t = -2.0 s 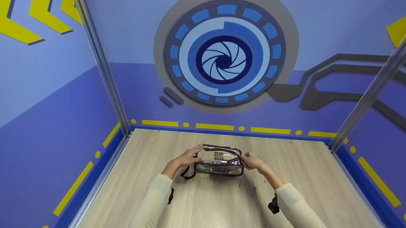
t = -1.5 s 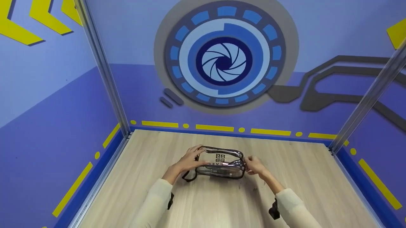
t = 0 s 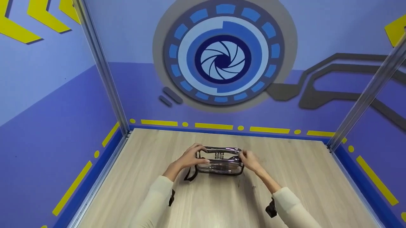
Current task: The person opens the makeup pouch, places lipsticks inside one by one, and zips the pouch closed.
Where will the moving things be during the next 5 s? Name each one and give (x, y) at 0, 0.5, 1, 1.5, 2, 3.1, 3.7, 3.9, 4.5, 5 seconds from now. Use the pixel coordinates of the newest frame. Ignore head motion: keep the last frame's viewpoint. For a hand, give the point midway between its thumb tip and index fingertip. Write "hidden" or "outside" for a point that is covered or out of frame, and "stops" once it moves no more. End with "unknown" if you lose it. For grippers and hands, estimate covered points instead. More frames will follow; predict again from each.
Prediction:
clear makeup pouch with black trim: (219, 161) (219, 162) (219, 163) (218, 163) (218, 164) (223, 161) (227, 163) (228, 163) (226, 163) (224, 163)
left hand: (210, 158) (207, 157) (203, 163) (204, 165) (202, 168) (208, 160) (212, 158) (213, 158) (213, 159) (209, 161)
right hand: (242, 158) (239, 160) (239, 159) (234, 158) (231, 158) (231, 156) (224, 153) (224, 153) (224, 153) (224, 157)

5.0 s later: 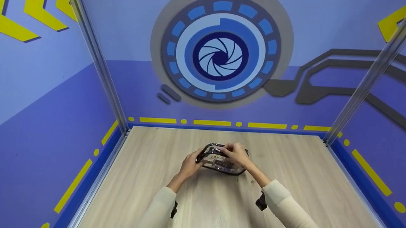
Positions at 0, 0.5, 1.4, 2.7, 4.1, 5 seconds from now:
left hand: (208, 157) (206, 158) (196, 161) (207, 154) stops
right hand: (223, 153) (224, 152) (240, 164) (234, 158) (233, 157) (227, 160)

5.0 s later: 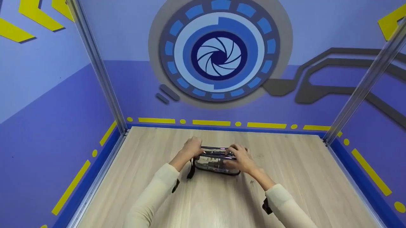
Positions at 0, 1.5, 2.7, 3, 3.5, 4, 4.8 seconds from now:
left hand: (204, 153) (199, 155) (198, 153) (199, 154) (197, 154) (196, 158) (196, 165)
right hand: (226, 160) (220, 160) (222, 160) (220, 152) stops

